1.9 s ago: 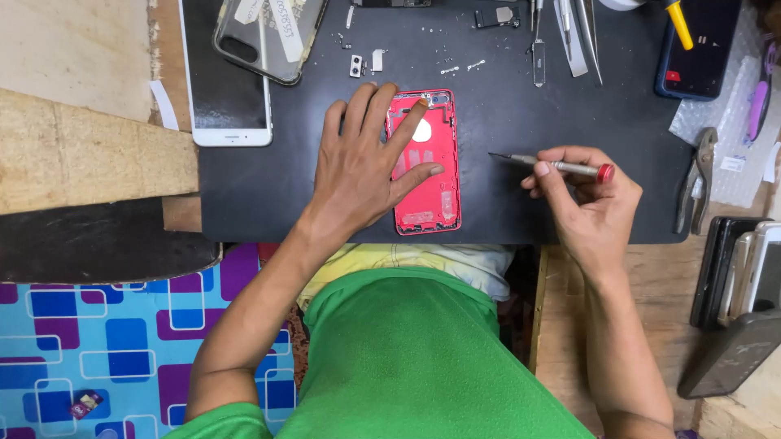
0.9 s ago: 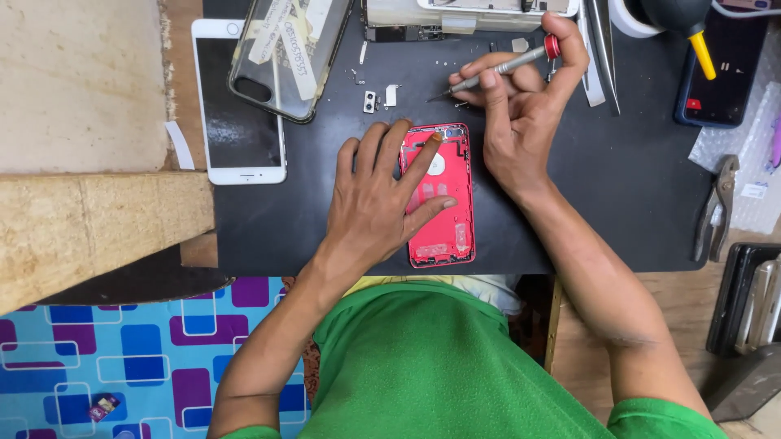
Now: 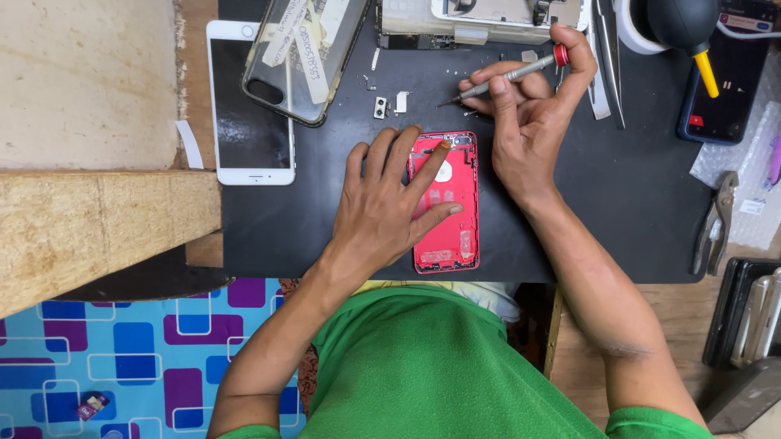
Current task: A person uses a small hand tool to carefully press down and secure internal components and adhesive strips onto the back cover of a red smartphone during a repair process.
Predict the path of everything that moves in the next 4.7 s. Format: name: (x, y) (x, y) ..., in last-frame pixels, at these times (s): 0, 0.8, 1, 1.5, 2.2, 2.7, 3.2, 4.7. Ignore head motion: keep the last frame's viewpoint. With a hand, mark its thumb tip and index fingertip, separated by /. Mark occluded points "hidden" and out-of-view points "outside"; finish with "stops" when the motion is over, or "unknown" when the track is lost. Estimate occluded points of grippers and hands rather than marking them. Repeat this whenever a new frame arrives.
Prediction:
red-capped precision screwdriver: (509, 78) (514, 76) (515, 76) (517, 116) (508, 118) (505, 118) (508, 121) (496, 137)
right hand: (496, 74)/(550, 35) (504, 75)/(568, 26) (507, 75)/(570, 28) (503, 120)/(561, 88) (494, 123)/(546, 92) (491, 124)/(540, 93) (492, 126)/(550, 97) (488, 144)/(539, 117)

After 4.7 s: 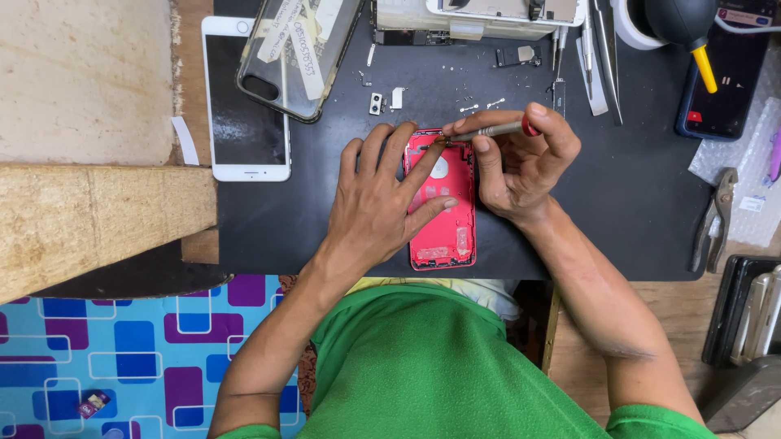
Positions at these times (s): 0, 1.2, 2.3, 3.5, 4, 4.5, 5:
red-capped precision screwdriver: (491, 132) (495, 120) (466, 124) (469, 123) (476, 125) (575, 71) (488, 173)
left hand: (457, 198)/(441, 137) (458, 199)/(442, 138) (456, 201)/(442, 140) (457, 200)/(444, 141) (456, 202)/(444, 148) (446, 203)/(438, 147) (443, 207)/(436, 148)
right hand: (483, 139)/(532, 111) (483, 129)/(527, 103) (455, 129)/(479, 109) (449, 124)/(484, 104) (459, 124)/(496, 99) (564, 69)/(697, 11) (475, 176)/(469, 154)

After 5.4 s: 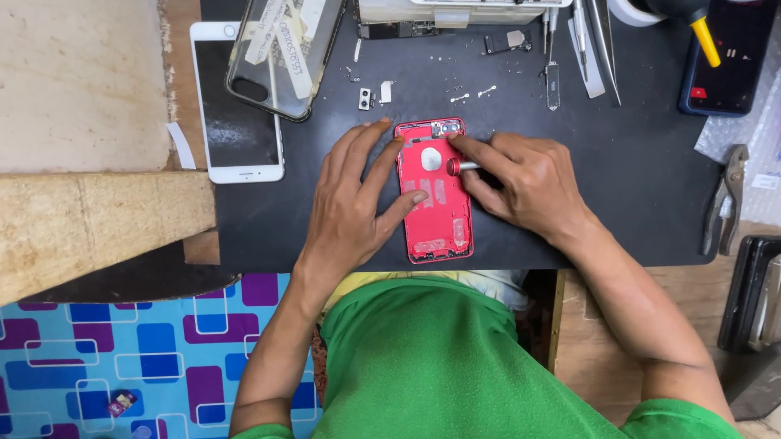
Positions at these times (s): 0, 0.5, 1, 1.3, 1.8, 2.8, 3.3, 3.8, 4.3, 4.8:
red-capped precision screwdriver: (472, 166) (469, 169) (468, 190) (487, 192) (502, 204) (508, 199) (537, 205) (537, 205) (531, 211) (487, 209)
left hand: (422, 189)/(402, 141) (431, 195)/(410, 148) (435, 202)/(414, 156) (448, 206)/(436, 156) (468, 206)/(453, 145) (452, 216)/(461, 150) (460, 212)/(457, 155) (465, 219)/(461, 154) (458, 218)/(464, 156) (438, 181)/(449, 150)
right hand: (464, 163)/(456, 140) (463, 165)/(458, 145) (454, 171)/(454, 148) (458, 180)/(464, 142) (477, 189)/(478, 164) (482, 185)/(478, 158) (510, 177)/(508, 166) (509, 177)/(508, 168) (506, 180)/(504, 168) (463, 191)/(462, 159)

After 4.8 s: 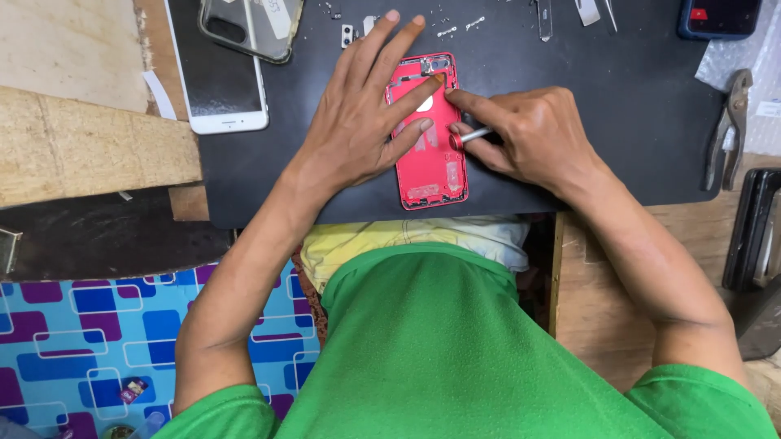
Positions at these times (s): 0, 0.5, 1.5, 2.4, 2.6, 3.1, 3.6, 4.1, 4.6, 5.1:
red phone back housing: (427, 132) (425, 131) (430, 131) (430, 131) (430, 131) (428, 129) (425, 130) (427, 134) (447, 125) (454, 109)
red-capped precision screwdriver: (478, 134) (471, 126) outside outside outside stops
left hand: (428, 117)/(437, 82) (428, 113)/(428, 87) (413, 77)/(405, 71) (413, 78)/(408, 76) (409, 82)/(403, 83) (403, 78)/(399, 69) (398, 84)/(403, 67) (394, 87)/(399, 76) (391, 116)/(388, 96) (419, 155)/(400, 69)
right hand: (455, 130)/(452, 95) (451, 123)/(449, 86) outside outside (566, 44)/(579, 22) (405, 229)/(449, 148) (399, 217)/(442, 146) (412, 211)/(450, 147) (480, 203)/(483, 124) (515, 154)/(482, 78)

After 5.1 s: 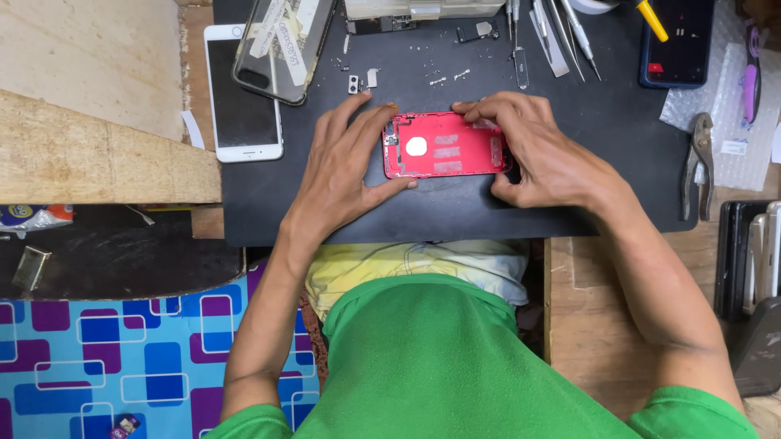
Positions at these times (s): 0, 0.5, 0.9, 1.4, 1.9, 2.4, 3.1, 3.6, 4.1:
left hand: (414, 183)/(397, 110) (418, 180)/(396, 123) (417, 177)/(398, 126) (426, 188)/(397, 127) (427, 188)/(398, 127) (426, 188)/(400, 126) (430, 195)/(399, 123) (425, 195)/(400, 123) (434, 185)/(407, 124)
right hand: (500, 183)/(467, 119) (439, 178)/(417, 123) (430, 178)/(412, 121) (417, 161)/(412, 118) (424, 152)/(414, 121) (422, 148)/(413, 120) (422, 150)/(415, 122) (482, 140)/(482, 110) (485, 155)/(492, 128)

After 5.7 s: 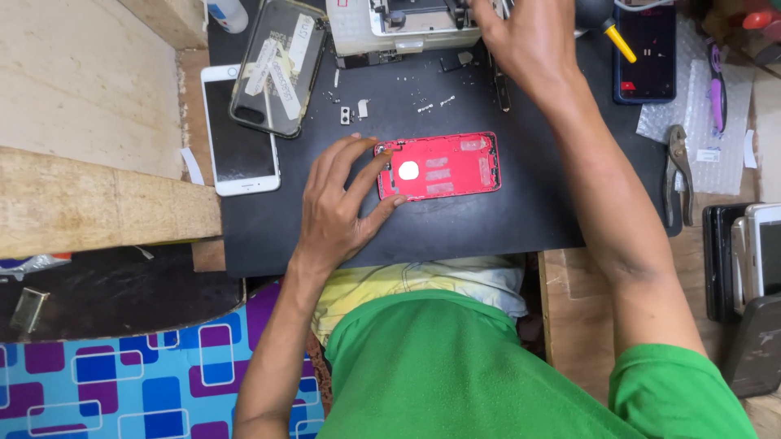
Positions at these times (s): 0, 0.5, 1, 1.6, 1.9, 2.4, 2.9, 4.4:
red phone back housing: (438, 167) (437, 165) (437, 167) (440, 170) (440, 170) (440, 170) (438, 170) (416, 198)
black flex cable assembly: hidden hidden hidden (458, 159) (454, 153) (457, 170) (482, 159) (455, 204)
left hand: (404, 194)/(388, 158) (400, 182)/(387, 155) (402, 187)/(387, 152) (447, 202)/(418, 142) (422, 169)/(413, 136) (432, 181)/(424, 151) (407, 224)/(395, 130) (413, 253)/(370, 217)

